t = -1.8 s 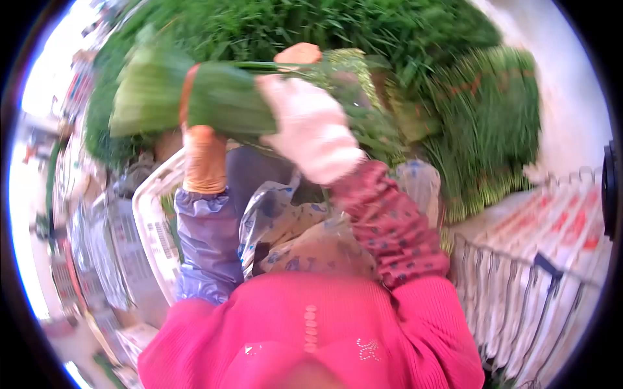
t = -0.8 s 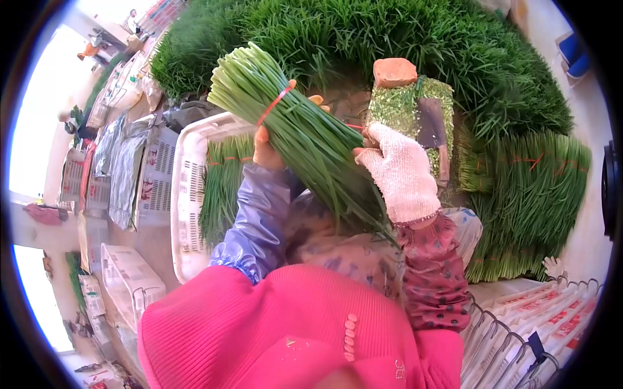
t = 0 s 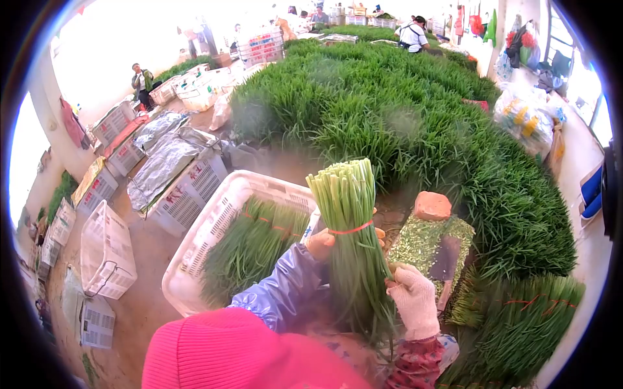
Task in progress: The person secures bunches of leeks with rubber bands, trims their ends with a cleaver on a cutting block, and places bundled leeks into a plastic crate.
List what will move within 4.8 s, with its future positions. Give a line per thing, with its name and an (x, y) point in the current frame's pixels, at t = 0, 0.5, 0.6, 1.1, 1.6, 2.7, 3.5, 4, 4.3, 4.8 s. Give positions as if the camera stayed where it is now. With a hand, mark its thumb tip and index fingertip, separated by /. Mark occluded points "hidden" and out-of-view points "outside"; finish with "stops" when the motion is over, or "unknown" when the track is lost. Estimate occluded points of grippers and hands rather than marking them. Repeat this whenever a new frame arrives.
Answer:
leek bunch with red tie: (358, 248) (373, 269) (375, 275) (373, 268) (367, 259) (316, 163) (169, 213) (163, 204) (177, 224) (202, 233)
left hand: (332, 241)/(375, 211) (352, 263)/(397, 240) (354, 268)/(399, 245) (360, 272)/(391, 249) (358, 239)/(375, 227) (259, 106)/(273, 88) (177, 210)/(162, 191) (170, 212)/(154, 186) (183, 237)/(163, 210) (205, 246)/(189, 222)
right hand: (392, 283)/(392, 273) (458, 247)/(449, 250) (475, 247)/(470, 253) (381, 280)/(389, 274) (382, 328)/(391, 312) (377, 336)/(380, 331) (380, 333)/(384, 326) (412, 277)/(418, 271) (307, 206)/(302, 191) (242, 216)/(240, 208)

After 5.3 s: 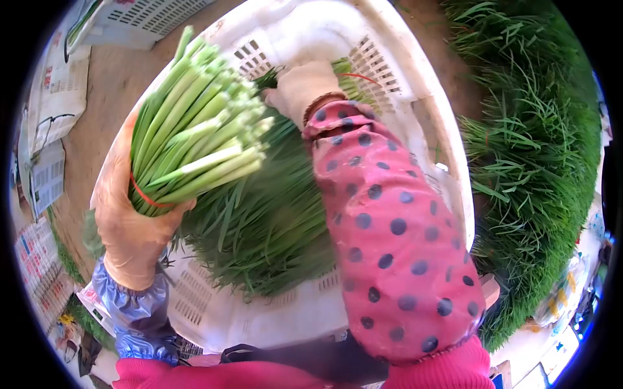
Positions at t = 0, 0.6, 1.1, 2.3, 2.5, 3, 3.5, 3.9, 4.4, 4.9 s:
leek bunch with red tie: (180, 156) (242, 102) (265, 99) (237, 123) (234, 126) (256, 159) hidden hidden hidden hidden
left hand: (186, 191)/(139, 110) (291, 111)/(283, 31) (295, 99)/(272, 55) (270, 72)/(262, 40) (300, 88)/(296, 49) (301, 161)/(302, 113) (435, 350)/(450, 347) (431, 337)/(446, 333) (428, 321)/(441, 313) (413, 297)/(430, 285)
right hand: (271, 97)/(288, 81) (292, 108)/(295, 73) (284, 114)/(293, 85) (381, 206)/(381, 187) (437, 380)/(444, 376) outside/(339, 388) (388, 365)/(389, 364) (415, 376)/(416, 381) outside (410, 388)/outside

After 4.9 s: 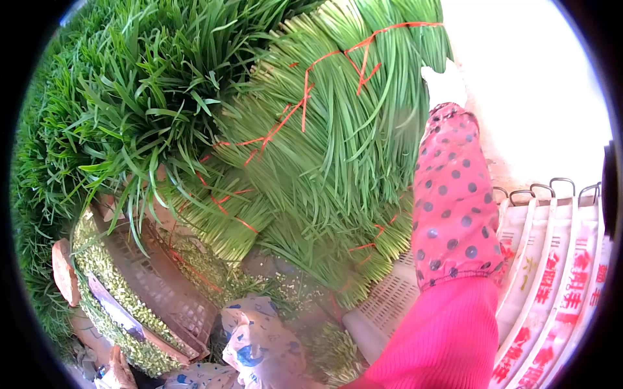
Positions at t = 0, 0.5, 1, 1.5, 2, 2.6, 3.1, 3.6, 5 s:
leek bunch with long-tailed red tie: (428, 63) (382, 207) outside hidden (109, 346) (110, 355) (110, 358) (110, 356) hidden
cleaver with wooden handle: (122, 313) (122, 313) (122, 313) (122, 313) (119, 314) (113, 311) (125, 365) (122, 352) hidden
left hand: (126, 368)/(115, 347) (203, 373)/(189, 332) outside/(129, 386) unknown
right hand: (427, 68)/(439, 61) (424, 250)/(422, 200) outside outside (162, 358)/(155, 342) (136, 346)/(141, 333) outside (155, 380)/(160, 374) unknown

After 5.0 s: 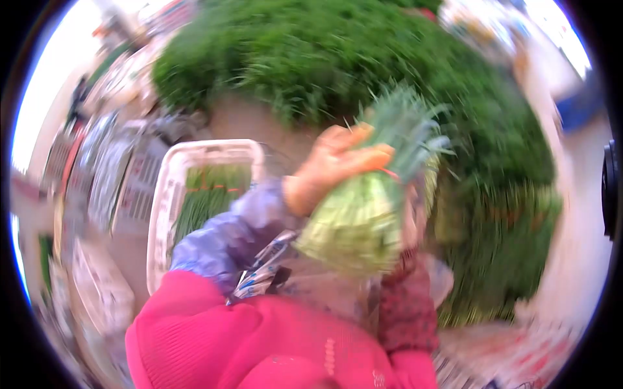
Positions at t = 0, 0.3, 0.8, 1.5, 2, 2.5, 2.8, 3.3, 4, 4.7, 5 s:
leek bunch with long-tailed red tie: (380, 185) (343, 174) (310, 203) (306, 204) (312, 226) (311, 205) (298, 194) (307, 197) (301, 201) (296, 186) (291, 186)
left hand: (371, 165)/(377, 137) (272, 168)/(287, 128) (311, 191)/(315, 181) (314, 179)/(313, 174) (324, 222)/(326, 164) (308, 196)/(313, 185) (293, 176)/(297, 164) (300, 180)/(311, 126) (305, 174)/(306, 157) (287, 154)/(291, 150) (291, 161)/(295, 156)
right hand: (402, 184)/(378, 170) (351, 184)/(348, 167) (333, 201)/(333, 196) (368, 223)/(371, 220) (348, 180)/(350, 181) (333, 229)/(329, 222) (319, 229)/(319, 216) (296, 235)/(298, 229) (303, 249)/(314, 223) (315, 240)/(318, 217) (312, 245)/(318, 216)

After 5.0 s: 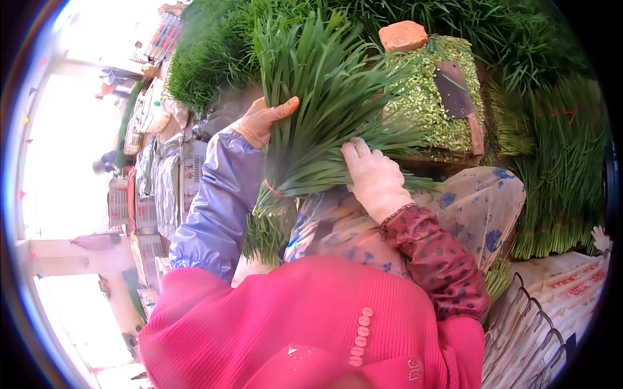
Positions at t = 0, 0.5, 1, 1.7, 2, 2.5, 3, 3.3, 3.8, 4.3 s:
leek bunch with long-tailed red tie: (307, 126) (327, 130) (343, 143) (380, 191) (379, 189) (337, 168) (333, 179) (339, 191) (314, 177) (315, 180)
left hand: (293, 100)/(301, 96) (330, 120)/(331, 108) (341, 132)/(337, 120) (327, 187)/(344, 119) (373, 167)/(370, 145) (348, 117)/(349, 123) (326, 134)/(305, 99) (305, 246)/(297, 177) (295, 240)/(285, 205) (298, 246)/(285, 207)
right hand: (354, 184)/(349, 150) (350, 136)/(355, 124) (394, 115)/(384, 118) (410, 210)/(399, 207) (440, 132)/(435, 123) (376, 177)/(378, 164) (363, 187)/(369, 184) (343, 233)/(347, 223) (304, 253)/(300, 251) (305, 209)/(310, 206)

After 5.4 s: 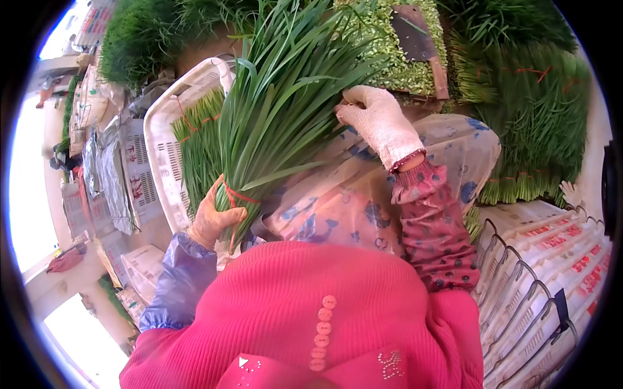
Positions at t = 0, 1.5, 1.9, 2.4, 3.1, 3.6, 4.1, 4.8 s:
leek bunch with long-tailed red tie: (273, 131) (272, 119) (269, 124) (269, 124) (273, 127) (287, 138) (293, 137) (266, 76)
left hand: (242, 212)/(230, 175) (244, 214)/(232, 175) (243, 214)/(229, 176) (244, 213)/(229, 175) (250, 216)/(229, 174) (235, 226)/(228, 168) (301, 107)/(308, 98) (254, 51)/(259, 40)
right hand: (341, 111)/(346, 109) (376, 36)/(379, 34) (343, 58)/(341, 47) (335, 65)/(335, 47) (344, 58)/(342, 62) (334, 139)/(318, 127) (337, 137)/(322, 123) (339, 94)/(345, 71)

